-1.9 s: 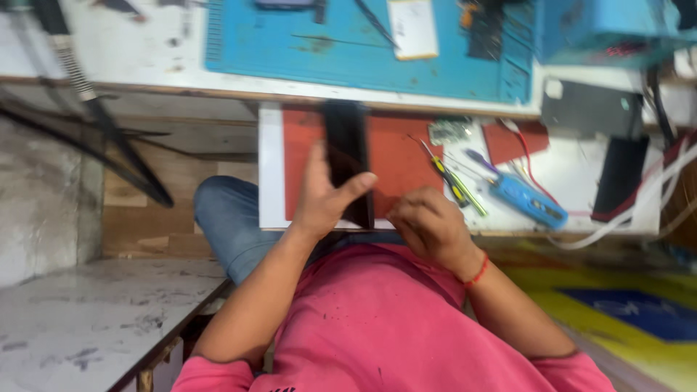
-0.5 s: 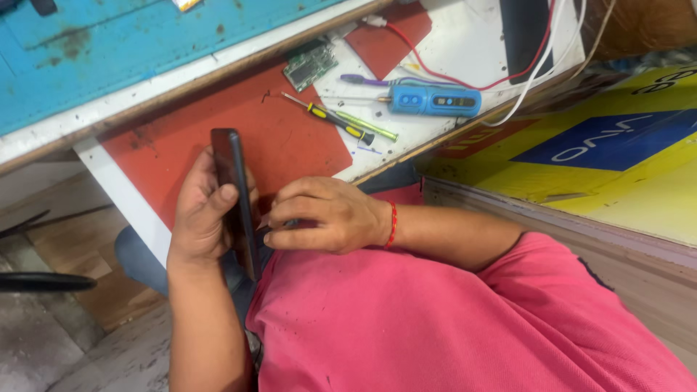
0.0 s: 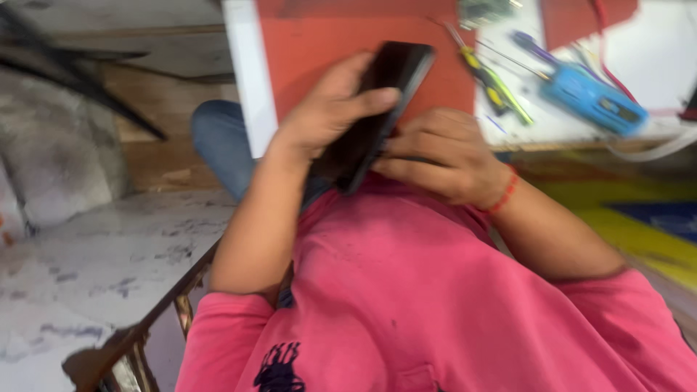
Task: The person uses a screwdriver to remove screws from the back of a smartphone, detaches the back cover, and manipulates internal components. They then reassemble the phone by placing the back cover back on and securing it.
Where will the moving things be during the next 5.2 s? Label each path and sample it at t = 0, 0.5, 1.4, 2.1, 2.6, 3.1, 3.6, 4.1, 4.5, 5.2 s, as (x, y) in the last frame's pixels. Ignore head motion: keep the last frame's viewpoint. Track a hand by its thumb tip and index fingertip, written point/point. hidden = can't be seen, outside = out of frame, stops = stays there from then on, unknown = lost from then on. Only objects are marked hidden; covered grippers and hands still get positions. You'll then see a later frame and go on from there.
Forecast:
black smartphone: (376, 118) (368, 100) (365, 101) (375, 104) (376, 104) (373, 110) (354, 119) (393, 133) (426, 103) (423, 110)
small SIM card tray: hidden (362, 154) hidden hidden hidden (421, 99) (446, 3) outside stops
left hand: (393, 97)/(401, 66) (368, 65)/(384, 71) (375, 62)/(394, 70) (398, 76)/(405, 73) (398, 82)/(401, 63) (391, 80)/(392, 64) (364, 90)/(365, 52) (406, 136)/(386, 79) (438, 97)/(410, 53) (432, 109)/(408, 72)
right hand: (392, 171)/(376, 161) (366, 163)/(368, 164) (363, 153)/(342, 147) (377, 154)/(373, 148) (382, 165)/(384, 151) (428, 114)/(425, 113) outside (496, 175)/(506, 185) (521, 124)/(534, 120) (483, 139)/(491, 134)

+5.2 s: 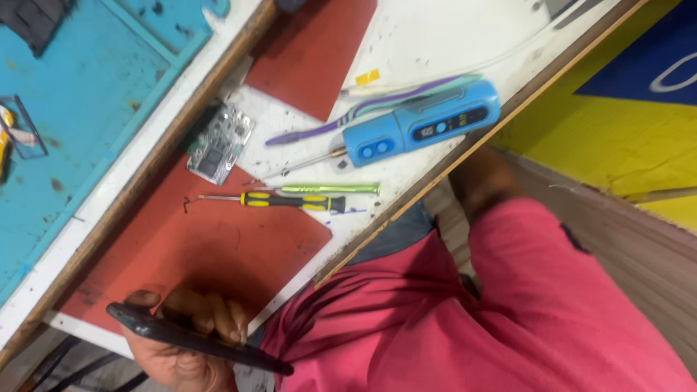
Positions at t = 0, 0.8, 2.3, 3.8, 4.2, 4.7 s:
black smartphone: (198, 340) (172, 380) outside outside outside outside
left hand: (190, 358)/(161, 302) outside/(111, 342) outside/(56, 379) outside/(140, 334) outside/(136, 339) outside/(105, 377)
right hand: (400, 96)/(405, 82) (445, 228)/(454, 216) (303, 344)/(309, 363) outside outside outside

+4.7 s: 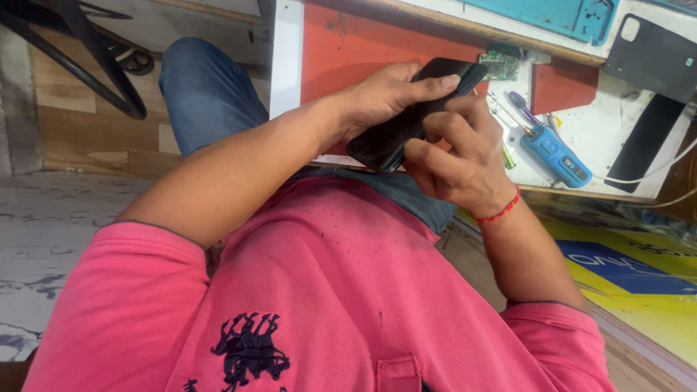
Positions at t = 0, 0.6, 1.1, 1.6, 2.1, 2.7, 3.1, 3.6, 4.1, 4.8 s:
black smartphone: (416, 115) (420, 127) (426, 111) (425, 114) (421, 114) (416, 116) (416, 118) (416, 122) (423, 113) (472, 108)
left hand: (450, 79)/(463, 94) (463, 135)/(459, 76) (467, 98)/(446, 98) (472, 98)/(457, 92) (471, 80)/(446, 105) (469, 75)/(442, 105) (469, 79)/(436, 110) (465, 77)/(439, 108) (461, 67)/(445, 103) (464, 114)/(517, 85)
right hand: (409, 153)/(411, 151) (454, 123)/(488, 106) (448, 90)/(496, 72) (452, 92)/(502, 73) (450, 93)/(492, 87) (454, 100)/(481, 83) (459, 88)/(490, 72) (449, 86)/(498, 80) (447, 85)/(497, 69) (467, 110)/(513, 89)

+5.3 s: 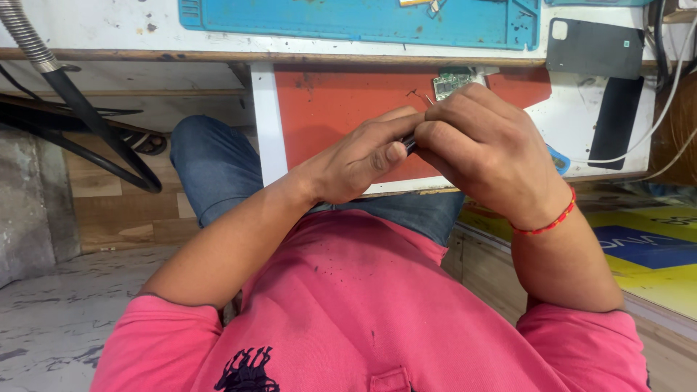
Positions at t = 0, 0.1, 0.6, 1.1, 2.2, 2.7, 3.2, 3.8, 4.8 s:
black smartphone: (408, 145) (411, 146) (423, 146) (364, 122) (359, 121) (339, 117) (337, 110) (340, 111) (375, 147)
left hand: (396, 153)/(437, 136) (404, 151)/(433, 145) (408, 153)/(442, 124) (335, 94)/(395, 94) (323, 83)/(386, 88) (273, 75)/(351, 73) (241, 80)/(345, 76) (228, 97)/(323, 62) (380, 131)/(400, 129)
right hand: (417, 142)/(425, 136) (422, 144)/(432, 137) (424, 147)/(450, 131) (379, 134)/(400, 115) (376, 160)/(385, 136) (366, 167)/(395, 140) (361, 176)/(391, 133) (369, 161)/(399, 110) (402, 133)/(429, 96)

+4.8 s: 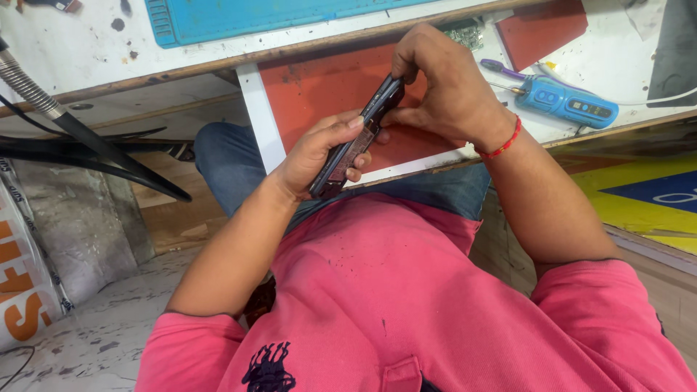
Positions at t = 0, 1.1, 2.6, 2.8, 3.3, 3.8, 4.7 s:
black smartphone: (357, 137) (357, 144) (354, 134) (351, 131) (360, 114) (359, 113) (361, 121)
left hand: (356, 121)/(385, 111) (356, 137)/(390, 123) (331, 115)/(377, 117) (327, 108)/(375, 111) (317, 86)/(383, 93) (318, 88)/(382, 91) (320, 114)/(372, 72)
right hand: (386, 116)/(402, 72) (394, 124)/(420, 93) (382, 123)/(411, 94) (377, 117)/(404, 91) (404, 59)/(407, 61) (401, 56)/(402, 63) (373, 103)/(403, 84)

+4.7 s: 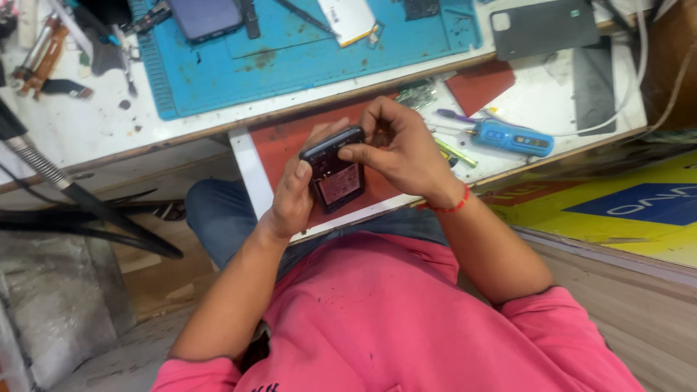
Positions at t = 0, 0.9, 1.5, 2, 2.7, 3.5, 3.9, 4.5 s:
black smartphone: (335, 169) (336, 170) (326, 144) (332, 148) (357, 156) (328, 174) (336, 181) (344, 194)
left hand: (299, 167)/(341, 129) (292, 166)/(343, 138) (343, 170)/(279, 110) (352, 177)/(286, 112) (386, 181)/(309, 107) (296, 189)/(351, 145) (295, 182)/(369, 174) (303, 189)/(370, 176)
right hand: (345, 153)/(369, 136) (340, 194)/(366, 151) (354, 191)/(340, 156) (363, 185)/(341, 149) (378, 141)/(357, 112) (365, 149)/(349, 105) (360, 176)/(369, 128) (377, 157)/(381, 131)

